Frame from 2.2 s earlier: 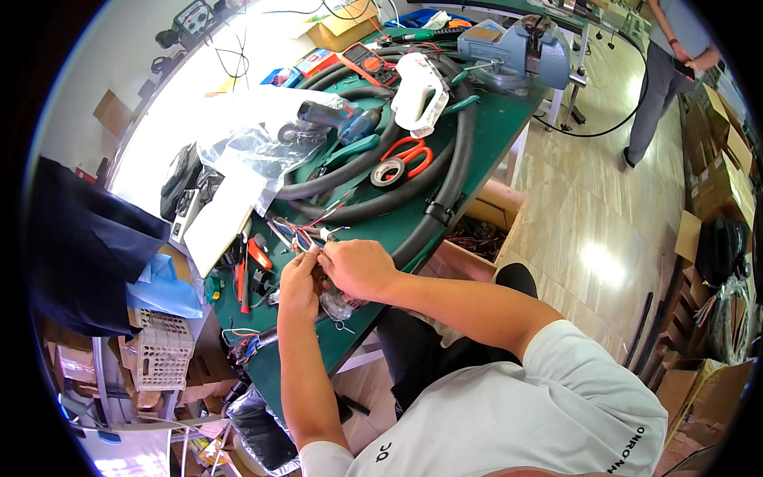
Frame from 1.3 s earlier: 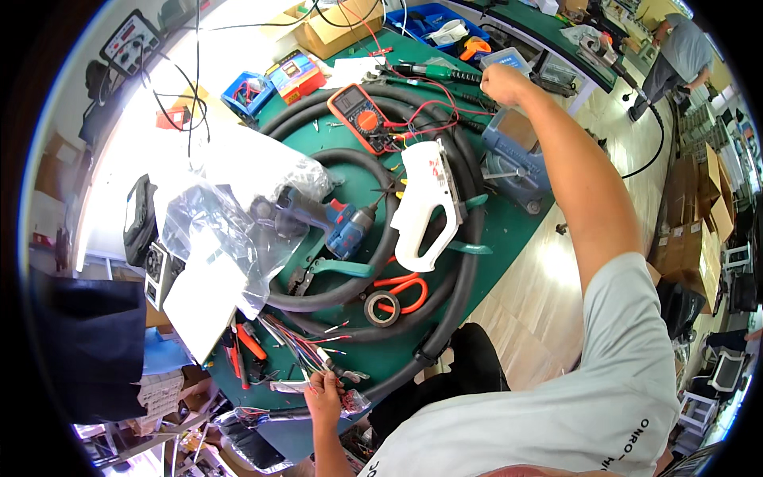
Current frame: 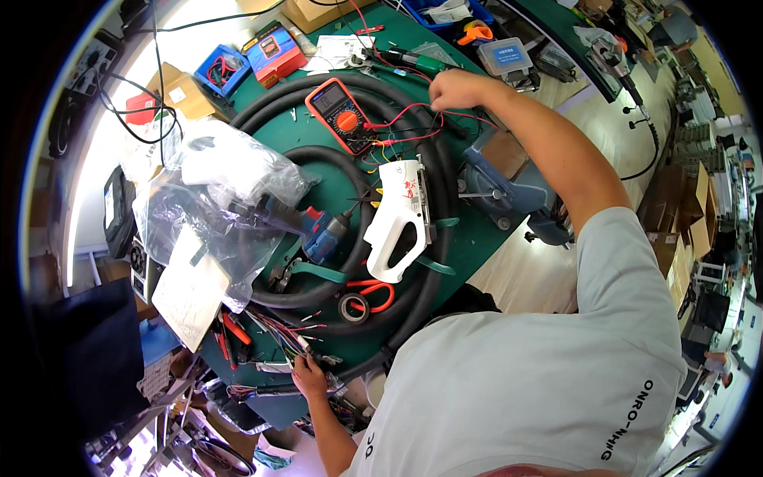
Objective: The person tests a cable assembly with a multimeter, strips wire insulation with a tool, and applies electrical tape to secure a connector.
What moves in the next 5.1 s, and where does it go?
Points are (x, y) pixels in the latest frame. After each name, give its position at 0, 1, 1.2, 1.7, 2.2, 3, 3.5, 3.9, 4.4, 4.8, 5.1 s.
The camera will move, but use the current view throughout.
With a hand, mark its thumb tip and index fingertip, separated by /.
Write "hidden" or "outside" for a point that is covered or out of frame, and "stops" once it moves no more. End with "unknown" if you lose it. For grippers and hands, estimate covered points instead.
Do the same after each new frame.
red and black multimeter probes: hidden hidden hidden hidden (497, 116) (512, 92) (400, 59) (384, 113) stops
right hand: (439, 110)/(443, 107) (436, 152)/(441, 150) (418, 157)/(428, 150) (403, 206)/(424, 184) (470, 63)/(476, 66) (528, 99)/(521, 90) (398, 74)/(402, 63) (356, 126)/(361, 113) (362, 122)/(361, 119) (353, 127)/(363, 115) (356, 119)/(364, 102)

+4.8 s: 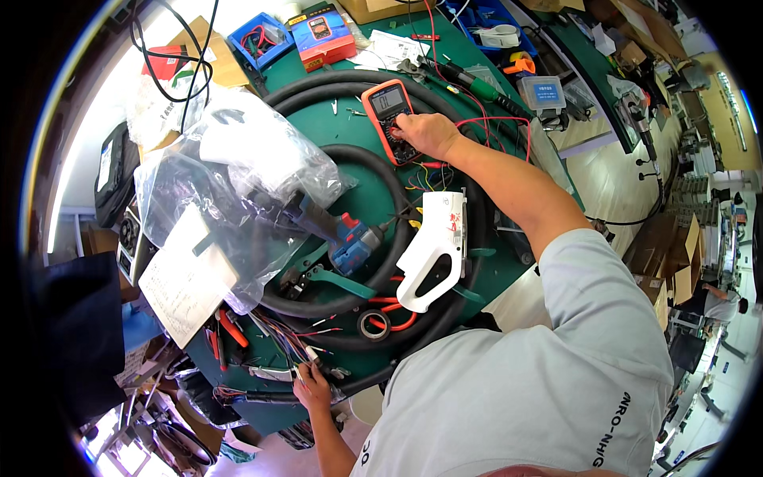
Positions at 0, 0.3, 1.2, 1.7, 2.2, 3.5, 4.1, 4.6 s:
red and black multimeter probes: (427, 129) (430, 124) (649, 155) (397, 326) (383, 363) (363, 374) (362, 372) (360, 367)
cable end with multicolored wires: (287, 341) (287, 337) (294, 329) (297, 326) (293, 325) (289, 337) stops
left hand: (314, 365)/(311, 367) (312, 363)/(311, 364) (316, 352)/(314, 353) (324, 354)/(321, 355) (323, 352)/(321, 353) (309, 358)/(318, 358) stops
right hand: (395, 135)/(407, 124) (403, 128)/(413, 112) (681, 120)/(625, 67) (376, 349)/(382, 340) (364, 390)/(365, 381) (345, 397)/(349, 389) (345, 391)/(350, 385) (347, 387)/(352, 379)

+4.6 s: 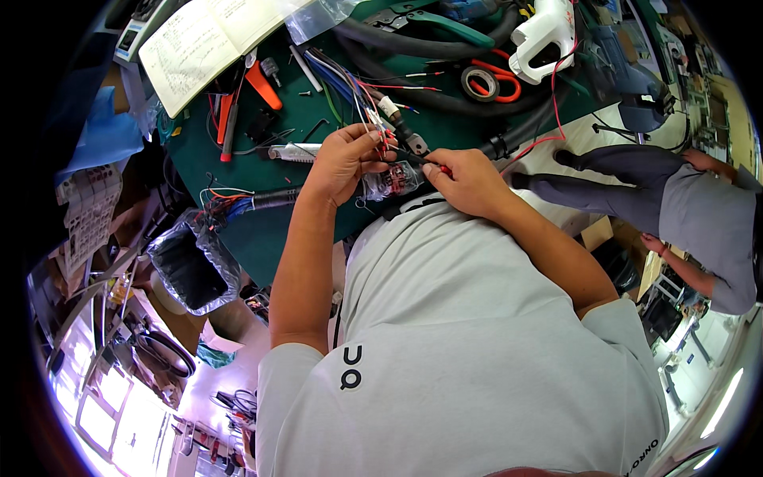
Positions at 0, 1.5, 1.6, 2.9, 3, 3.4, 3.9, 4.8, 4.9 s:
red and black multimeter probes: (429, 163) (427, 159) (427, 159) (398, 143) (399, 140) (400, 139) (402, 143) (389, 138) (390, 137)
left hand: (379, 129)/(387, 130) (384, 143)/(387, 145) (385, 143)/(387, 145) (388, 146)/(382, 143) (389, 145)/(383, 142) (391, 140)/(385, 138) (394, 143)/(386, 138) (385, 143)/(379, 142) (384, 143)/(379, 142)
right hand: (427, 169)/(429, 166) (430, 164)/(432, 163) (431, 164)/(432, 163) (398, 147)/(406, 143) (396, 145)/(405, 142) (407, 145)/(402, 142) (415, 145)/(403, 141) (402, 148)/(398, 148) (402, 148)/(399, 148)

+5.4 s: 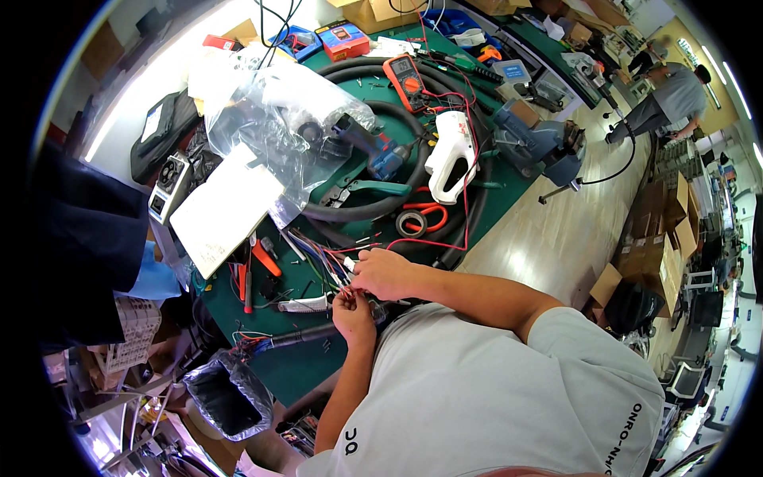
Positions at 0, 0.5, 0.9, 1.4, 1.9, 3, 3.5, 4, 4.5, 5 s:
red and black multimeter probes: (359, 286) (361, 282) (363, 286) (372, 274) (387, 300) (389, 301) (387, 302) (388, 298) (363, 295) (368, 295)
right hand: (369, 290)/(366, 291) (372, 287)/(370, 285) (375, 286)/(365, 286) (381, 278)/(374, 270) (391, 305)/(385, 295) (391, 303)/(386, 295) (392, 305)/(386, 298) (380, 305)/(385, 288) (371, 296)/(370, 288) (378, 295)/(375, 288)

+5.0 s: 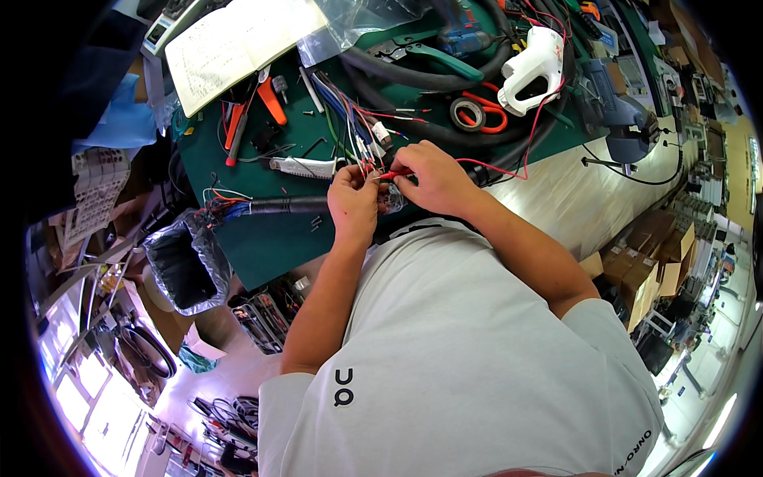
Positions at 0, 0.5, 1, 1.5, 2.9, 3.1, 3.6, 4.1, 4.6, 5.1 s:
red and black multimeter probes: (390, 175) (379, 174) (378, 173) (376, 173) (412, 188) (441, 175) (482, 156) (554, 112) (615, 16) hidden
left hand: (377, 171)/(373, 169) (370, 177)/(368, 172) (369, 175)/(366, 171) (369, 175)/(365, 171) (375, 170)/(370, 169) (358, 172)/(356, 166) (359, 133)/(333, 116) (357, 168)/(337, 144) (351, 167)/(335, 150) (316, 196)/(296, 188)
right hand: (401, 180)/(402, 170) (388, 181)/(390, 172) (385, 178)/(387, 170) (384, 181)/(386, 170) (418, 191)/(417, 180) (436, 177)/(441, 167) (473, 150)/(481, 147) (552, 110)/(555, 115) (599, 12)/(621, 20) (536, 99)/(549, 72)

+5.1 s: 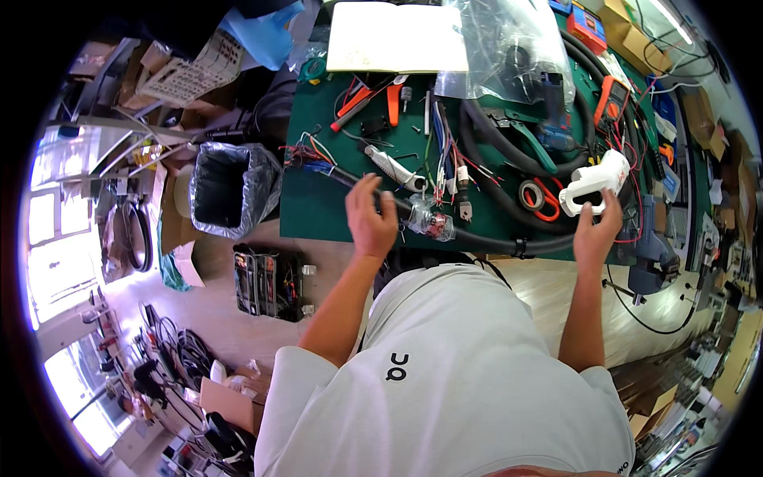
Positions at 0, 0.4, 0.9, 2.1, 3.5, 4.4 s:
left hand: (388, 193)/(376, 178) (328, 162)/(324, 167) (323, 159)/(325, 157) (363, 199)/(364, 171) (347, 283)/(342, 276) (329, 207)/(330, 191)
right hand: (588, 205)/(607, 187) (520, 204)/(523, 190) (452, 193)/(451, 179) (508, 233)/(510, 224) (523, 318)/(524, 309) (462, 294)/(468, 286)

